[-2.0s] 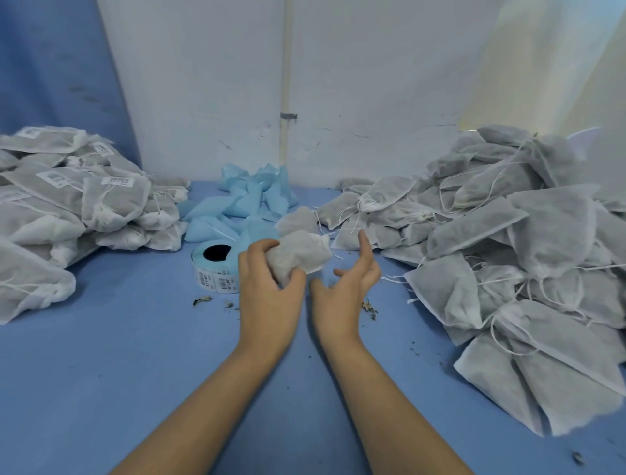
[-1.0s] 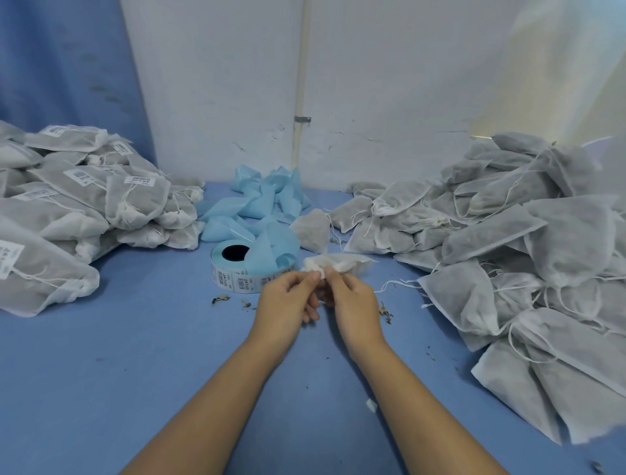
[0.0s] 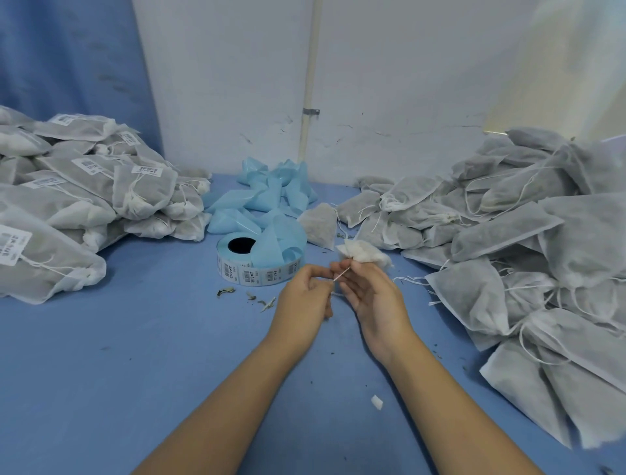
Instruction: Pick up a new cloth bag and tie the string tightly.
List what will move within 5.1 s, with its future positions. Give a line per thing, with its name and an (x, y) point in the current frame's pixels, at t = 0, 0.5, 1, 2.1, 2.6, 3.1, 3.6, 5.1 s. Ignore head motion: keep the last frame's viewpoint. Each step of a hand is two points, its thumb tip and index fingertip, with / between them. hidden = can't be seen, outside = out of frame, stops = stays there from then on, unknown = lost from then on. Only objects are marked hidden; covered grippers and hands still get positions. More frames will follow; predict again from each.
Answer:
white drawstring cloth bag: (364, 254) (349, 256) (334, 259) (341, 262) (342, 254) (335, 256) (334, 261) (323, 249)
left hand: (326, 283)/(335, 280) (329, 276)/(327, 280) (333, 279)/(335, 283) (323, 266)/(327, 276) (325, 268)/(333, 276) (325, 268)/(332, 277) (324, 273)/(329, 276) (296, 242)/(304, 223)
right hand: (348, 265)/(342, 262) (354, 271)/(351, 284) (352, 290)/(342, 260) (329, 280)/(324, 282) (336, 277)/(329, 278) (344, 266)/(338, 269) (352, 266)/(350, 268) (340, 265)/(350, 267)

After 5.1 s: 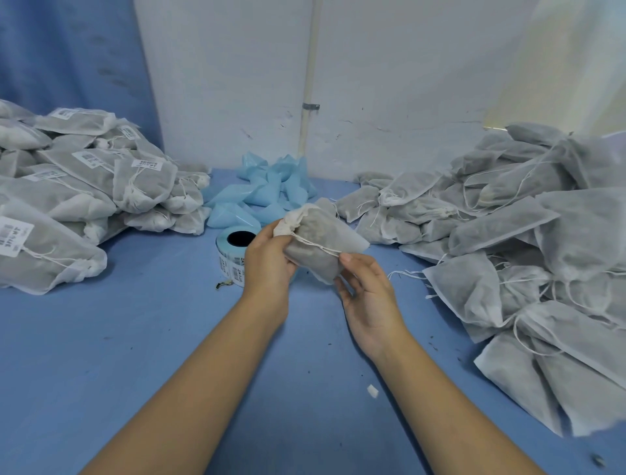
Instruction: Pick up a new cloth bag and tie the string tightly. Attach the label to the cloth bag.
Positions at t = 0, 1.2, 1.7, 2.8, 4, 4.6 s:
white drawstring cloth bag: (321, 242) (295, 232) (290, 269) (287, 297) (295, 265) (291, 233)
roll of barcode labels on blue backing: (237, 252) (237, 252) (218, 249) (246, 251) (240, 252) (240, 252)
left hand: (295, 235)/(303, 216) (292, 223)/(291, 203) (277, 260)/(273, 254) (283, 290)/(306, 283) (289, 263)/(286, 225) (296, 242)/(279, 202)
right hand: (338, 258)/(348, 260) (304, 290)/(307, 264) (314, 269)/(308, 267) (313, 275)/(308, 252) (344, 261)/(347, 245) (328, 250)/(328, 251)

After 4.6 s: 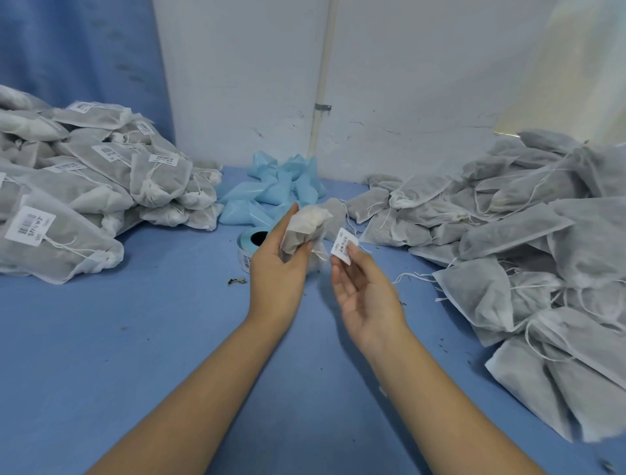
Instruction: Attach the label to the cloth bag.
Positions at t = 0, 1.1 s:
white drawstring cloth bag: (306, 231) (333, 235)
white barcode label: (344, 246) (339, 258)
left hand: (311, 241)/(295, 201) (333, 249)/(335, 247)

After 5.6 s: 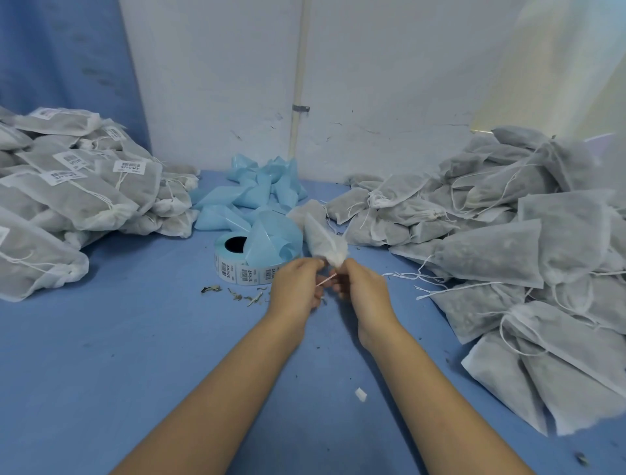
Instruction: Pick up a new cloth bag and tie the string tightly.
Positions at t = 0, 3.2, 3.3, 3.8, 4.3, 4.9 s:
left hand: (322, 268)/(328, 273) (316, 281)/(327, 269) (314, 286)/(330, 271) (313, 272)/(318, 277) (333, 270)/(336, 266) (317, 255)/(328, 259)
right hand: (336, 264)/(330, 260) (331, 268)/(326, 272) (335, 270)/(330, 272) (341, 263)/(337, 264) (348, 263)/(344, 270) (333, 283)/(323, 243)

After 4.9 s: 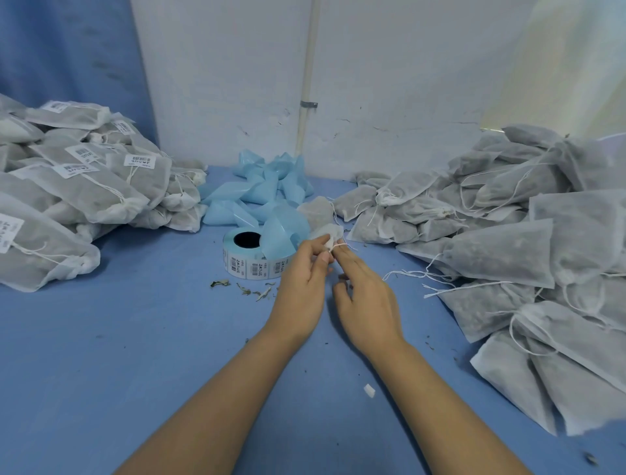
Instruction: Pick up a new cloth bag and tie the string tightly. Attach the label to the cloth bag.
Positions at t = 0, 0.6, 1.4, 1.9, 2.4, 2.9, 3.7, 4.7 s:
white drawstring cloth bag: (328, 237) (330, 251) (339, 253) (341, 252) (339, 253) (339, 259) (318, 253) (314, 235)
left hand: (326, 251)/(338, 255) (343, 269)/(348, 281) (326, 257)/(332, 261) (333, 257)/(339, 264) (335, 258)/(338, 266) (321, 285)/(333, 246) (277, 245)/(287, 232) (321, 239)/(307, 230)
right hand: (342, 280)/(332, 239) (357, 261)/(354, 252) (329, 274)/(329, 275) (347, 260)/(345, 264) (358, 254)/(360, 256) (362, 251)/(359, 256) (336, 263)/(343, 263) (320, 266)/(325, 270)

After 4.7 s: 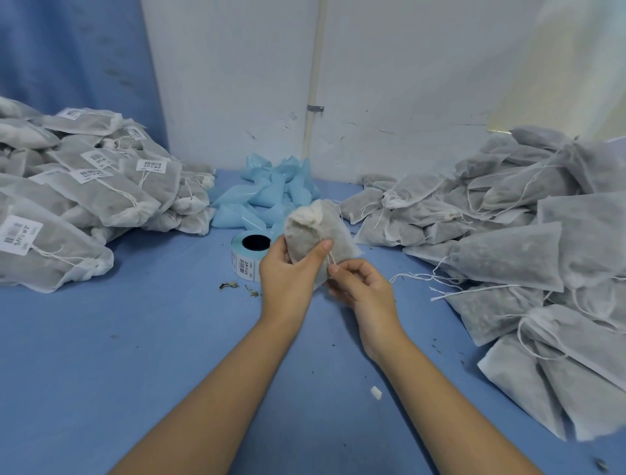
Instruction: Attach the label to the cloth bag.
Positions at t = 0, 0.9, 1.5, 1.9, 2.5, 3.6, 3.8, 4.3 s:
white drawstring cloth bag: (321, 238) (274, 276) (288, 279) (292, 286) (285, 293) (274, 261) (275, 254) (269, 238)
roll of barcode labels on blue backing: (253, 256) (254, 243) (248, 244) (245, 243) (245, 243) (245, 243) hidden hidden
white barcode label: hidden (309, 269) (315, 273) hidden hidden (311, 260) (316, 257) (299, 258)
left hand: (328, 242)/(314, 233) (256, 256)/(262, 252) (280, 261)/(289, 254) (293, 266)/(292, 275) (279, 292)/(301, 277) (274, 262)/(277, 228) (275, 249)/(268, 221) (283, 235)/(269, 215)
right hand: (327, 268)/(332, 273) (324, 263)/(327, 265) (343, 264)/(339, 270) (337, 267)/(344, 242) (313, 269)/(308, 265) (318, 262)/(321, 244) (319, 257)/(320, 251) (299, 256)/(298, 256)

